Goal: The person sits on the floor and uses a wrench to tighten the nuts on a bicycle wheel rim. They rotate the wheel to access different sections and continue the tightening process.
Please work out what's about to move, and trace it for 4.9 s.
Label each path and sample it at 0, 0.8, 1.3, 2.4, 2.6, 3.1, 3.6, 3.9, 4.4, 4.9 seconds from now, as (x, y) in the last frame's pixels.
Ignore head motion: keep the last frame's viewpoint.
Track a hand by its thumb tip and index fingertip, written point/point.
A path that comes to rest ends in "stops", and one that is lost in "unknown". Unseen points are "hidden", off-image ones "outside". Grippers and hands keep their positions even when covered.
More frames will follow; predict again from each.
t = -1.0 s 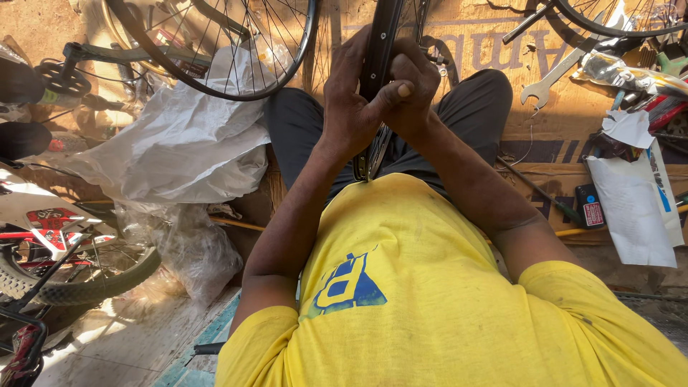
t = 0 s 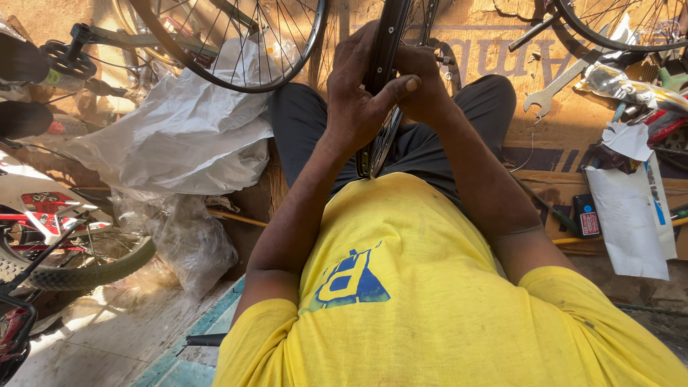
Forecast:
black spoked bicycle wheel rim: (387, 59) (407, 30) (415, 21) (393, 54) (379, 58) (394, 55) (391, 57) (391, 59) (391, 59) (384, 54)
small metal spoke wrench: hidden (407, 54) (394, 56) hidden hidden hidden hidden (403, 81) hidden hidden
left hand: (417, 87)/(383, 25) (411, 87)/(387, 53) (421, 76)/(395, 32) (418, 81)/(390, 24) (413, 80)/(382, 23) (425, 86)/(392, 23) (421, 84)/(390, 26) (411, 97)/(384, 49) (414, 93)/(375, 37) (419, 77)/(379, 16)
right hand: (369, 75)/(371, 58) (412, 49)/(409, 38) (403, 51)/(387, 46) (403, 72)/(386, 46) (389, 78)/(392, 67) (385, 82)/(380, 60) (395, 73)/(399, 58) (390, 81)/(401, 72) (394, 54)/(393, 39) (385, 73)/(389, 47)

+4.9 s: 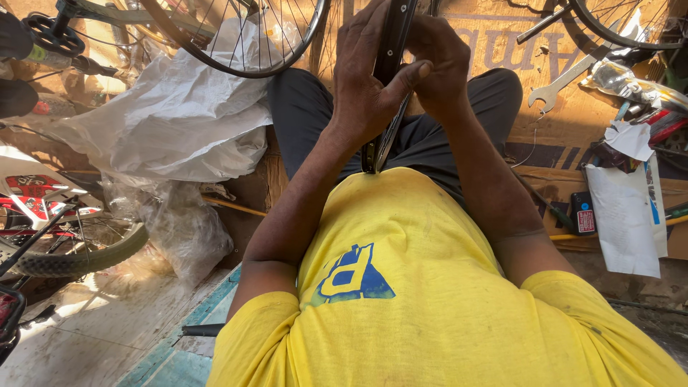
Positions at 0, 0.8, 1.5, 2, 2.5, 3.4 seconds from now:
left hand: (430, 74)/(392, 8) (428, 76)/(394, 11) (425, 74)/(389, 10) (426, 78)/(391, 13) (437, 84)/(403, 16) (434, 87)/(401, 18)
right hand: (394, 69)/(400, 42) (403, 72)/(398, 45) (412, 72)/(393, 38) (401, 77)/(401, 61) (386, 72)/(390, 67) (409, 77)/(397, 41)

